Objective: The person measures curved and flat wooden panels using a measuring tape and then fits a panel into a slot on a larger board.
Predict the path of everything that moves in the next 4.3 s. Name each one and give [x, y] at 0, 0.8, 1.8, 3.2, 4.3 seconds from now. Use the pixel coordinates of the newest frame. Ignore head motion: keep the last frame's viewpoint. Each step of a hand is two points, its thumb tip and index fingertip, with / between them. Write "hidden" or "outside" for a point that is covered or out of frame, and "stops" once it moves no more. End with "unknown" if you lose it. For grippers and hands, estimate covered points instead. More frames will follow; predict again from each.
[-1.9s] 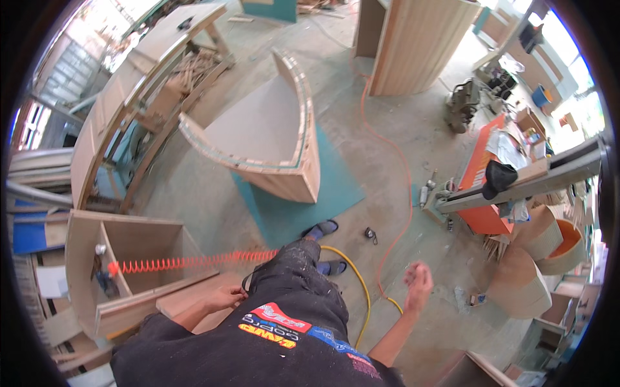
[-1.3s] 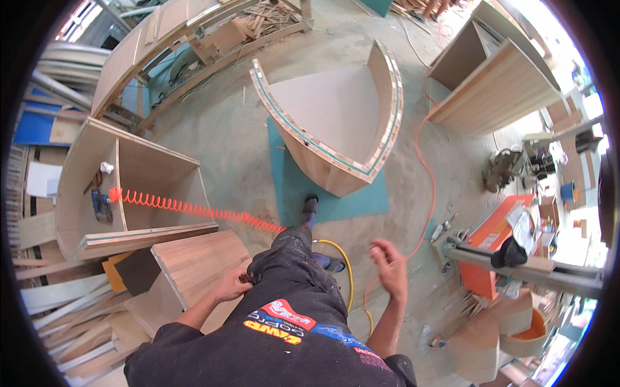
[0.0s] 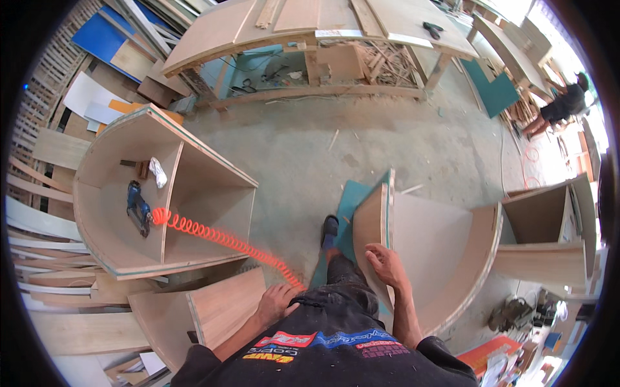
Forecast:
left hand: [296, 305]/[295, 289] [273, 186]/[268, 184] [250, 151]/[246, 154] [395, 209]/[414, 204] [413, 325]/[421, 308]
right hand: [369, 252]/[368, 247] [352, 156]/[354, 153] [308, 115]/[314, 117] [200, 227]/[202, 229] [300, 325]/[300, 321]

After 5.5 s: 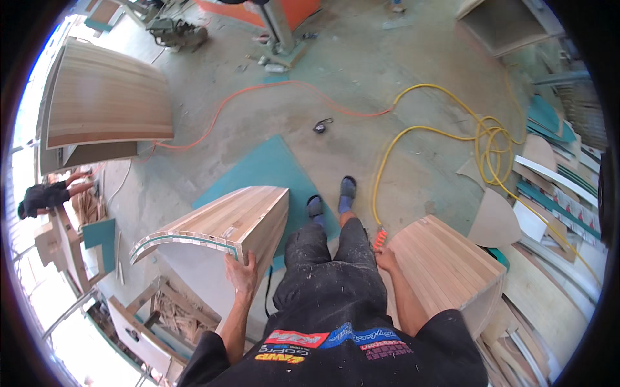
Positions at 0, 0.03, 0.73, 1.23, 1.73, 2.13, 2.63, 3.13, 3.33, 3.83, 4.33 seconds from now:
black tape measure: [320, 128] [320, 128] [320, 128] [341, 223] [341, 252] [311, 318] [258, 350] [252, 350] [250, 355] [247, 357] [245, 355]
left hand: [249, 253]/[233, 254] [249, 254]/[233, 256] [254, 290]/[230, 286] [256, 248]/[241, 255] [317, 248]/[319, 241] [303, 295]/[302, 290] [217, 346]/[215, 344] [212, 336]/[212, 334] stops
right hand: [377, 250]/[375, 248] [376, 246]/[374, 245] [321, 134]/[321, 122] [336, 207]/[338, 217] [322, 229]/[336, 229] [306, 307]/[307, 290] [267, 320]/[259, 308] [269, 313]/[260, 304] stops

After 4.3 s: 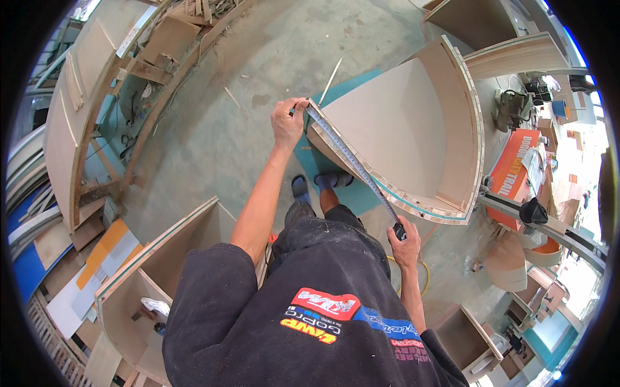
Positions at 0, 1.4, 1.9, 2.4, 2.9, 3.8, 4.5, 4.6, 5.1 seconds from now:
black tape measure: [399, 230] [479, 142] [482, 143] [481, 144] [481, 144] [482, 143] [482, 142] [482, 142] [448, 156]
left hand: [309, 100]/[304, 99] [349, 134]/[342, 139] [346, 135]/[340, 140] [345, 137]/[339, 140] [345, 136]/[339, 141] [346, 136]/[340, 140] [347, 137]/[341, 141] [348, 136]/[342, 140] [355, 134]/[347, 139]
right hand: [392, 230]/[400, 218] [482, 125]/[480, 127] [484, 127]/[481, 128] [483, 128]/[481, 130] [484, 129]/[482, 132] [486, 128]/[483, 130] [488, 127]/[486, 128] [487, 126]/[485, 126] [452, 134]/[446, 137]

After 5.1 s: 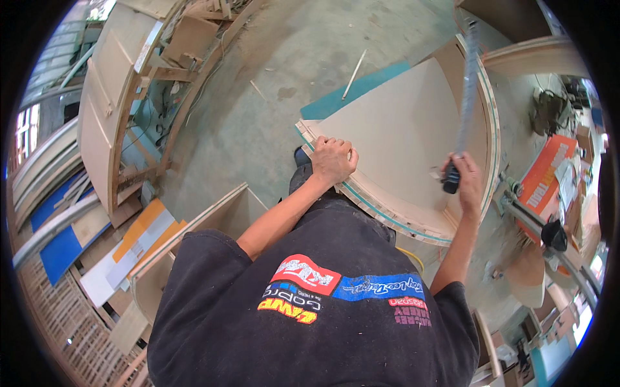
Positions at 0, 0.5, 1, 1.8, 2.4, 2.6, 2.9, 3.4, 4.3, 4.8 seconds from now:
black tape measure: [451, 178] [320, 190] [266, 153] [269, 82] [268, 82] [267, 81] [268, 81] [268, 81] [261, 86] [267, 116]
left hand: [353, 150]/[346, 154] [328, 174]/[337, 166] [274, 147]/[283, 144] [276, 88]/[279, 86] [273, 89]/[275, 88] [274, 88]/[277, 86] [274, 87]/[276, 85] [275, 87]/[277, 86] [265, 91]/[267, 90] [279, 119]/[277, 116]
right hand: [457, 155]/[451, 157] [343, 181]/[338, 176] [284, 150]/[279, 141] [308, 123]/[301, 119] [304, 123]/[292, 123] [304, 121]/[292, 122] [305, 121]/[293, 121] [306, 121]/[294, 121] [279, 133]/[272, 133] [278, 120]/[279, 115]

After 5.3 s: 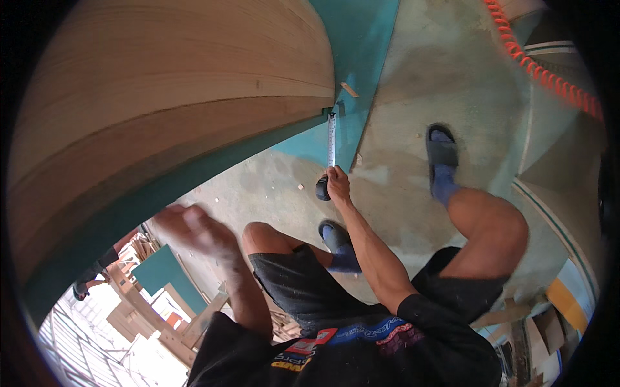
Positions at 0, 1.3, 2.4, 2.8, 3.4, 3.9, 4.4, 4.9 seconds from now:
black tape measure: [325, 188] [312, 173] [321, 266] [137, 284] [56, 232] [81, 244] [90, 257] [118, 281]
left hand: [188, 195]/[163, 186] [92, 213]/[68, 192] [147, 267]/[127, 220] [226, 313]/[232, 314] [46, 164]/[49, 153] [49, 153]/[49, 147] [72, 136]/[92, 150] [77, 119]/[93, 123]
right hand: [329, 167]/[326, 173] [320, 155]/[319, 159] [299, 247]/[308, 242] [119, 257]/[126, 263] [48, 203]/[53, 208] [76, 230]/[78, 230] [82, 240]/[85, 239] [114, 272]/[115, 270]

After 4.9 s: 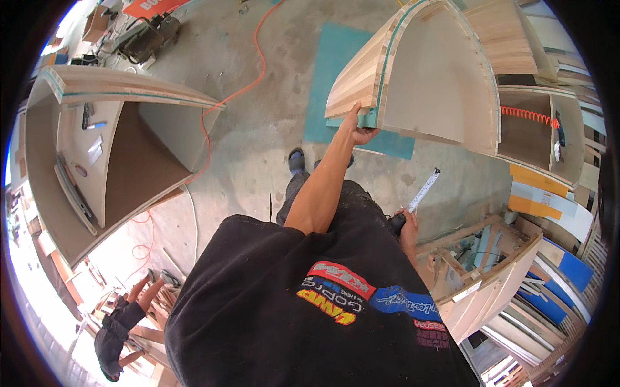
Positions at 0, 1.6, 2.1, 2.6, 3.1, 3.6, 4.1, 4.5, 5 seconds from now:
black tape measure: [396, 223] [374, 206] [370, 205] [376, 216] [324, 214] [330, 211] [342, 200] [337, 194] [344, 176]
left hand: [359, 100]/[370, 111] [365, 100]/[350, 89] [375, 117]/[352, 87] [351, 151]/[343, 152] [343, 128]/[344, 136] [351, 128]/[347, 133] [360, 109]/[353, 113] [352, 113]/[355, 109] [353, 108]/[353, 102]
right hand: [405, 209]/[400, 210] [382, 193]/[377, 195] [380, 193]/[375, 193] [388, 196]/[376, 198] [332, 192]/[322, 197] [336, 192]/[327, 192] [351, 181]/[345, 181] [343, 177]/[340, 177] [351, 166]/[349, 171]

